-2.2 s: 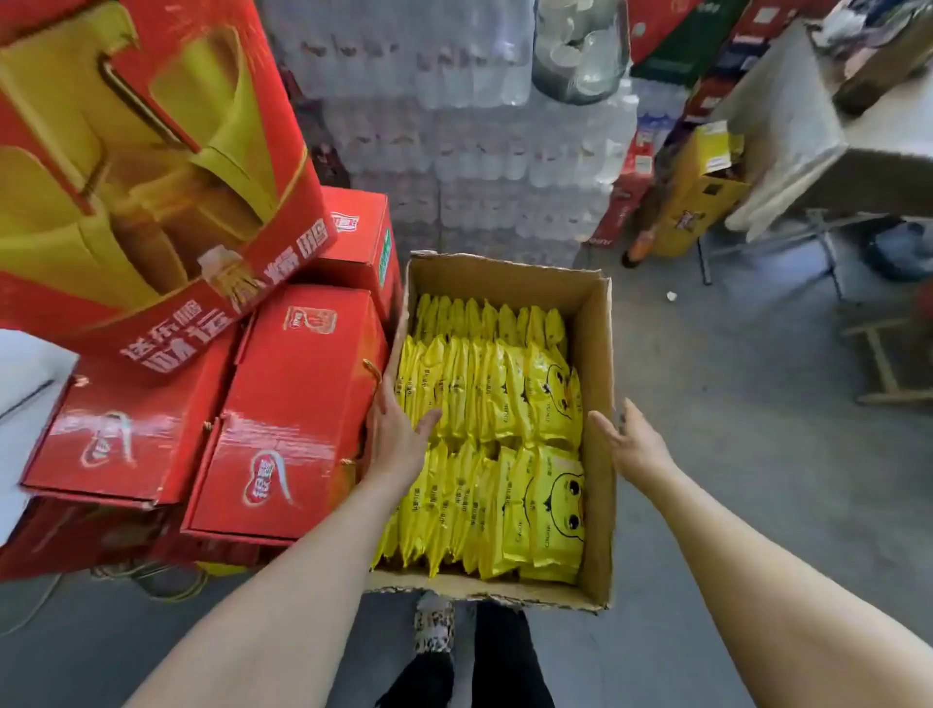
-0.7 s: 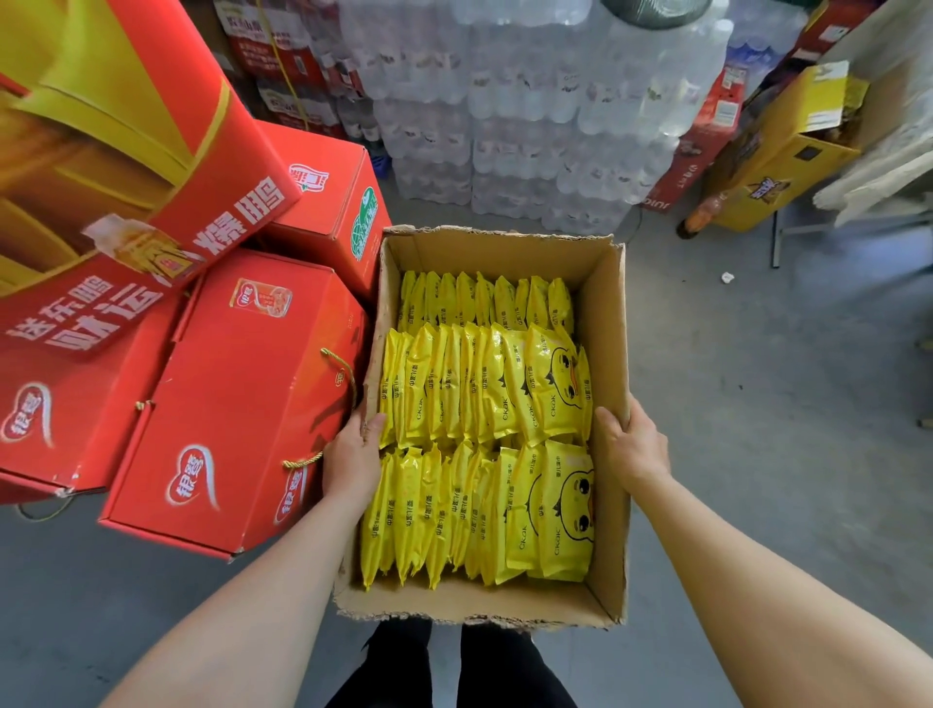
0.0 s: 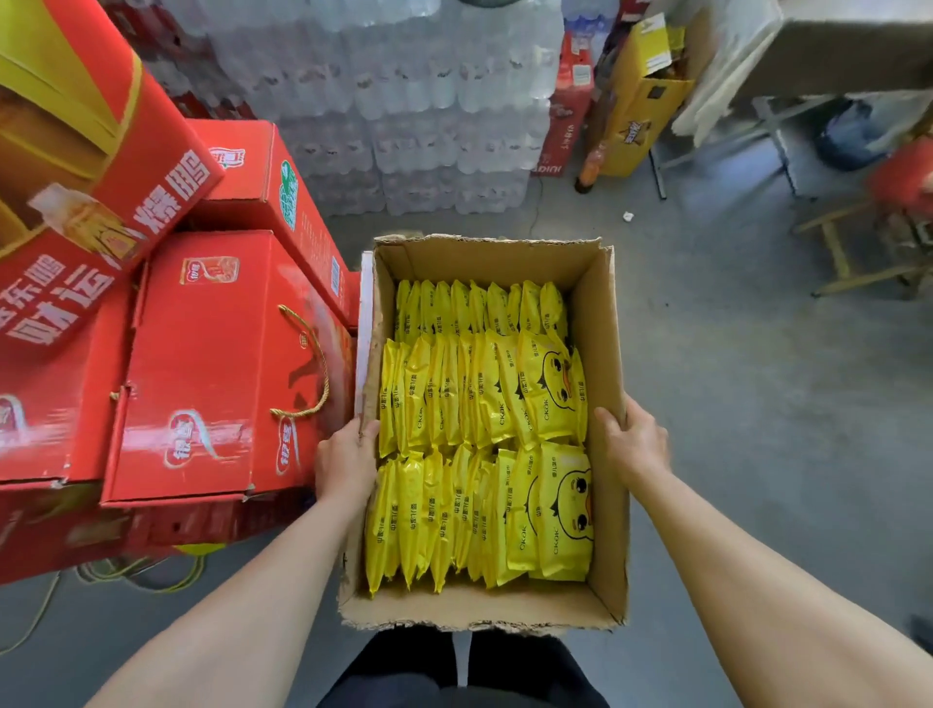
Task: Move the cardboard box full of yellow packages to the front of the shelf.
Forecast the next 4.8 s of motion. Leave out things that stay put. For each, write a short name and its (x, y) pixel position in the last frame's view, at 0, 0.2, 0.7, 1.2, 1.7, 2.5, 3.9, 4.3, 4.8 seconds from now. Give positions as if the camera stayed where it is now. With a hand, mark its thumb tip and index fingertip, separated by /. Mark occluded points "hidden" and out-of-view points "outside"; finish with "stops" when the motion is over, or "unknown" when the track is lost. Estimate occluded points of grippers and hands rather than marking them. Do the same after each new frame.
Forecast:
open cardboard box of yellow packages: (488, 432) (515, 495) (670, 676) outside outside outside outside outside outside
left hand: (371, 421)/(372, 429) (405, 450)/(396, 458) (630, 584)/(623, 565) outside outside outside unknown
right hand: (605, 407)/(608, 384) (649, 484)/(655, 466) outside outside outside unknown

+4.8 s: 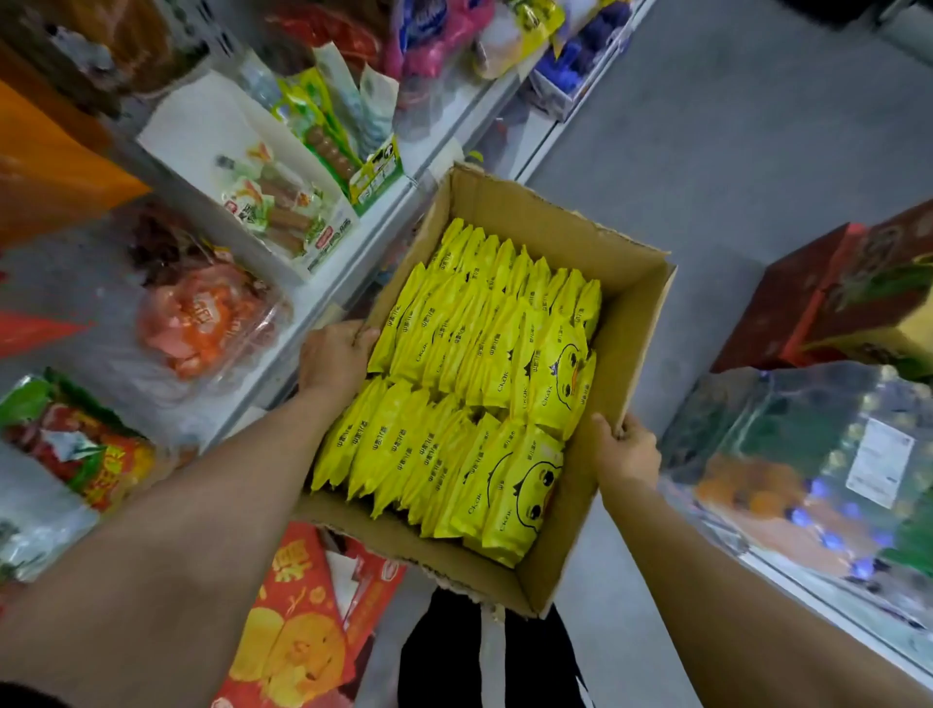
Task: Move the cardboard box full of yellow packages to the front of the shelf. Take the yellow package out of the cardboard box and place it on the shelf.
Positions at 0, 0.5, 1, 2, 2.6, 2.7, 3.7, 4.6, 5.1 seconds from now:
open cardboard box of yellow packages: (478, 387) (480, 384) (491, 392) (479, 358) stops
yellow duck-print package: hidden hidden hidden hidden (494, 471) (494, 471) (517, 477) outside outside
yellow duck-print package: hidden hidden hidden hidden hidden hidden (464, 452) outside hidden
left hand: (375, 330)/(375, 339) (376, 330)/(378, 337) (417, 289)/(395, 284) (379, 439)/(288, 376) (510, 477)/(487, 479) (514, 479)/(493, 484) (515, 492)/(506, 497) outside outside
right hand: (601, 416)/(602, 411) (598, 414)/(602, 407) (595, 380)/(606, 377) (459, 317)/(372, 279) (510, 430)/(492, 413) (507, 443)/(491, 431) (474, 427)/(475, 415) outside unknown

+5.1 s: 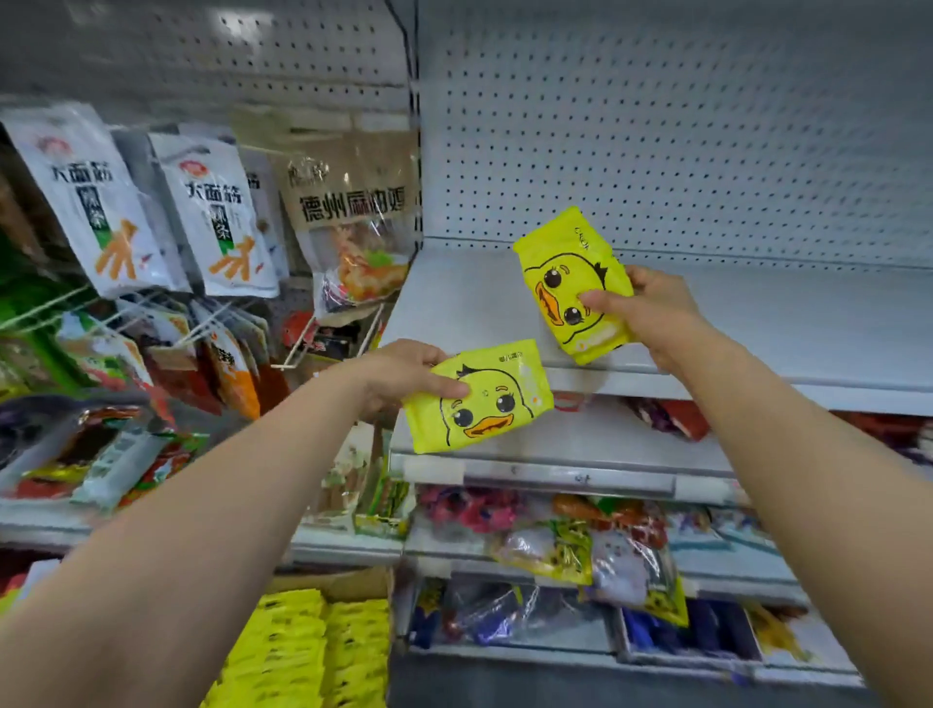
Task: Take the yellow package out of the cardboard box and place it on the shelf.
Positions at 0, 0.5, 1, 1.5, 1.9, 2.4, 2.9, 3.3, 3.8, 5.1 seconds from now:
yellow duck-print package: (478, 396) (536, 316) (546, 293) (482, 251) (470, 241) (470, 234) (470, 230) (463, 228) hidden hidden
yellow duck-print package: (574, 286) (639, 260) (637, 256) (600, 224) (578, 214) (568, 216) (571, 215) (530, 222) (464, 239) (512, 229)
left hand: (466, 393)/(461, 383) (529, 313)/(517, 304) (540, 289)/(524, 280) (481, 249)/(471, 236) (467, 241)/(468, 220) (463, 232)/(459, 208) (461, 226)/(453, 203) (503, 188)/(494, 165) (466, 234)/(456, 210) (467, 232)/(441, 193)
right hand: (578, 302)/(592, 286) (652, 270)/(662, 256) (651, 264)/(653, 248) (606, 227)/(613, 212) (580, 217)/(589, 202) (570, 218)/(579, 203) (572, 215)/(581, 200) (533, 222)/(539, 203) (474, 238)/(482, 215) (519, 218)/(512, 173)

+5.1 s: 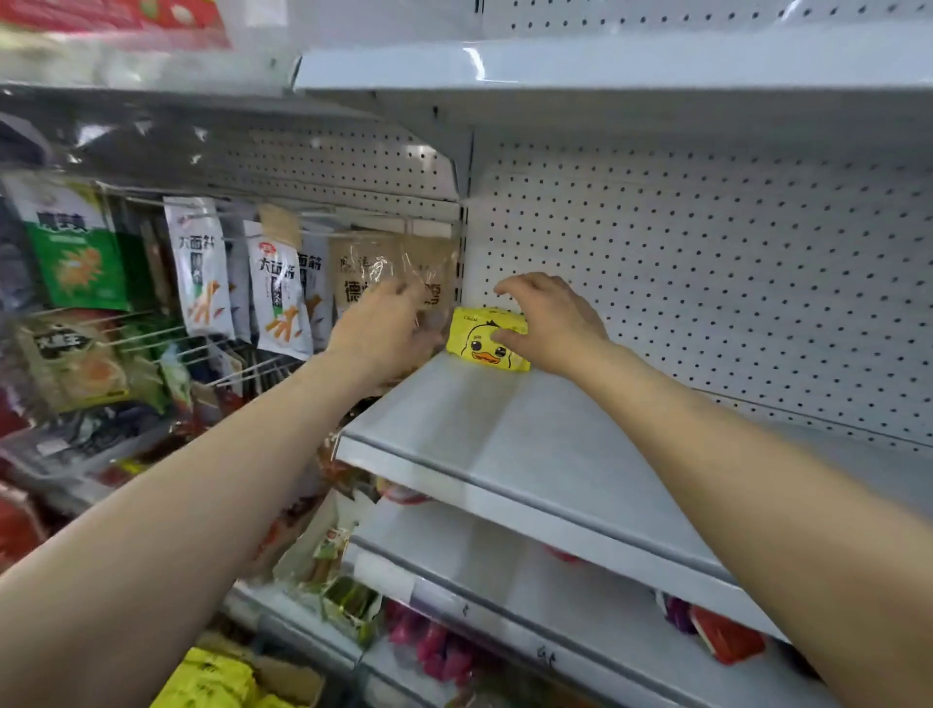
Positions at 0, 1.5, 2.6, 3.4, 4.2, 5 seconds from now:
yellow duck-print package: hidden hidden hidden outside (128, 681) (375, 454)
yellow duck-print package: hidden hidden hidden outside (245, 529) (505, 375)
left hand: (435, 335)/(422, 295) outside outside outside (125, 696)/(131, 678) (373, 460)/(377, 443)
right hand: (494, 331)/(499, 286) (12, 522)/(38, 479) outside (103, 678)/(124, 675) (236, 543)/(276, 505) (508, 394)/(523, 368)

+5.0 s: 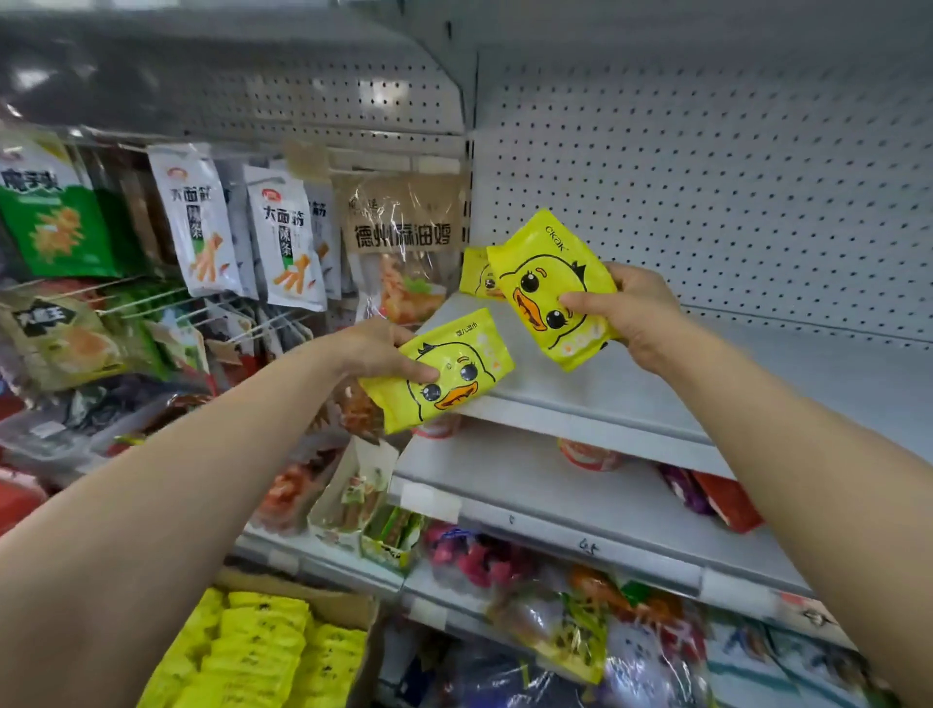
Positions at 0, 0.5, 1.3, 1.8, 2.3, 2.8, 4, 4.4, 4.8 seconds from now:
yellow duck-print package: (440, 371) (476, 306) (503, 278) (495, 278) hidden hidden hidden hidden hidden
yellow duck-print package: (554, 289) (591, 270) (589, 274) (561, 284) (505, 302) (500, 301) (496, 284) stops
left hand: (435, 378)/(432, 366) (474, 309)/(474, 292) (500, 286)/(500, 255) (497, 246)/(491, 220) (484, 290)/(478, 258) (485, 286)/(473, 252) (211, 408)/(170, 365) (42, 468)/outside (20, 511)/(3, 483)
right hand: (559, 306)/(571, 281) (579, 265)/(591, 250) (574, 261)/(586, 250) (547, 270)/(557, 250) (496, 289)/(506, 266) (505, 282)/(527, 252) (278, 374)/(286, 326) (118, 437)/(126, 384) (59, 478)/(84, 438)

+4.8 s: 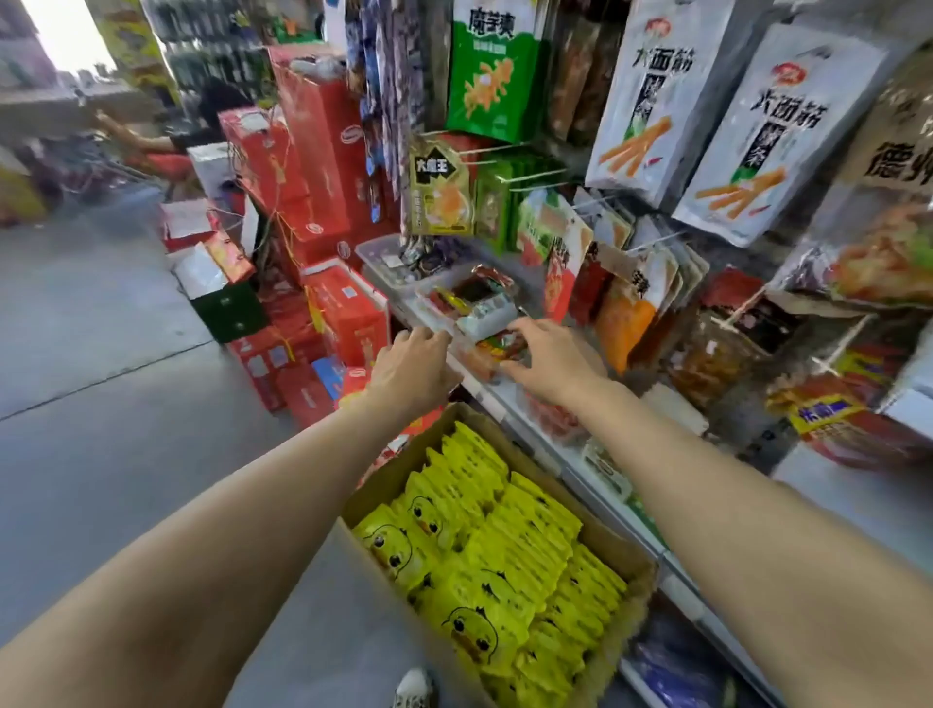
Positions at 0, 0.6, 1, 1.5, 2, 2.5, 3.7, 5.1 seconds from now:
yellow duck-print package: hidden hidden hidden (426, 523) (432, 519) (534, 536) outside outside
yellow duck-print package: hidden hidden hidden (435, 497) (469, 485) (591, 480) outside outside
left hand: (461, 372)/(448, 339) (429, 490)/(426, 471) (427, 515)/(430, 482) (412, 511)/(421, 501) (435, 498)/(424, 504) (537, 498)/(525, 514) outside outside
right hand: (497, 359)/(511, 325) (453, 487)/(463, 479) (443, 507)/(452, 499) (436, 507)/(451, 501) (482, 481)/(492, 482) (598, 471)/(613, 484) outside outside

